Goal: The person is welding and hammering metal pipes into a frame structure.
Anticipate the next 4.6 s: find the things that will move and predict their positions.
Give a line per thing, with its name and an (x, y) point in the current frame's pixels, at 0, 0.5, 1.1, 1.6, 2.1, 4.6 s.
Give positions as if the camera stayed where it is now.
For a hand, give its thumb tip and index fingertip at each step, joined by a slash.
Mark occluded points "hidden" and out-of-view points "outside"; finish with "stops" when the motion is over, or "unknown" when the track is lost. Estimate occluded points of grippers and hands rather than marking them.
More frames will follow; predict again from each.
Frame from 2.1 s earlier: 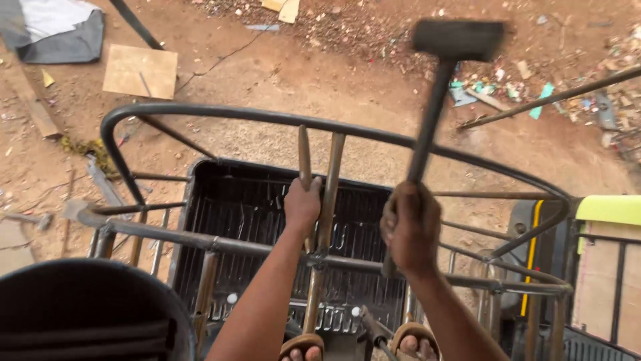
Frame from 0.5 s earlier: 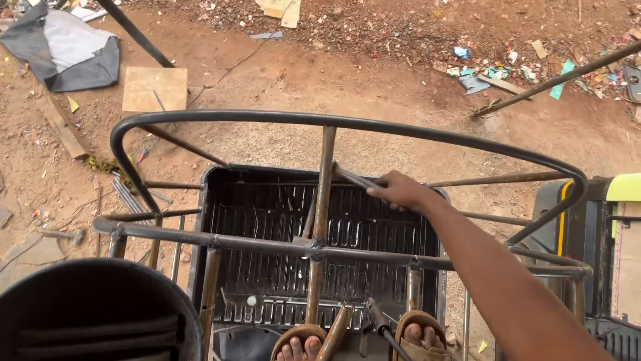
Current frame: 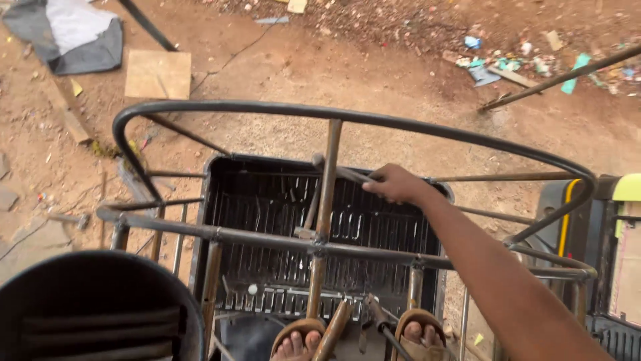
metal-handled hammer: (353, 175) (380, 197) (399, 207) (566, 245) (465, 323) (473, 305)
short rusty metal pipe: hidden outside outside outside outside (227, 265)
right hand: (365, 189)/(370, 194) (381, 210)/(388, 213) (394, 195)/(390, 200) (541, 273)/(559, 265) (463, 320)/(465, 302) unknown

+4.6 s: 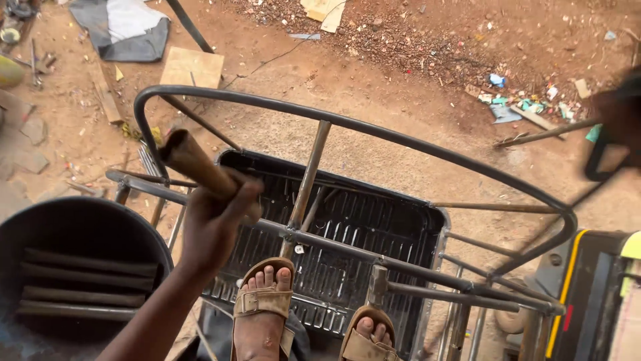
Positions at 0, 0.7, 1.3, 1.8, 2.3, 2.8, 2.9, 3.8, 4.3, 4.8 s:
short rusty metal pipe: (208, 175) (282, 176) (281, 173) (279, 174) (279, 170) stops
black welding electrode holder: hidden (378, 125) (385, 126) (388, 127) (397, 124) (379, 134) (384, 134) (389, 131) (372, 130) (380, 132)
left hand: (254, 196)/(253, 194) (302, 168)/(302, 158) (299, 166)/(302, 157) stops

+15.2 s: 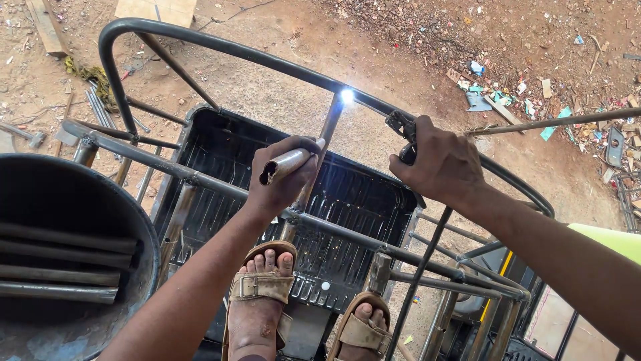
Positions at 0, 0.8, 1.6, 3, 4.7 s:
short rusty metal pipe: (289, 162) (287, 163) (287, 164) (287, 157) (88, 232)
black welding electrode holder: (410, 142) (408, 142) (421, 140) (521, 250) hidden
left hand: (315, 159)/(318, 147) (313, 158)/(316, 148) (315, 157)/(317, 148) (282, 166)/(264, 163) (100, 227)/(57, 232)
right hand: (395, 160)/(420, 141) (394, 159)/(419, 141) (400, 156)/(429, 139) (523, 239)/(515, 225) (494, 186)/(493, 177)

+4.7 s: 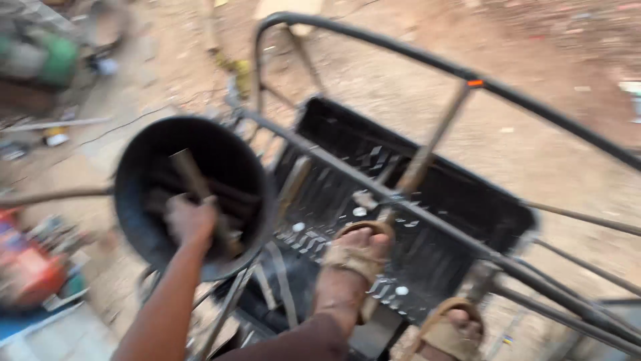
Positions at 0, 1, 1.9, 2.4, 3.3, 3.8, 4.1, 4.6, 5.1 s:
short rusty metal pipe: (204, 203) (239, 207) stops
black welding electrode holder: hidden (539, 162) (523, 163) (520, 164) (521, 165) (526, 166) stops
left hand: (211, 200)/(183, 200) (520, 214)/(514, 202) (482, 199)/(453, 167) (486, 202)/(456, 171) (489, 205)/(458, 177) (487, 203)/(461, 176) (489, 198)/(460, 174) (488, 199)/(457, 176) (489, 195)/(462, 171)
right hand: (621, 202)/(620, 190) (511, 172)/(551, 157) (497, 170)/(526, 161) stops

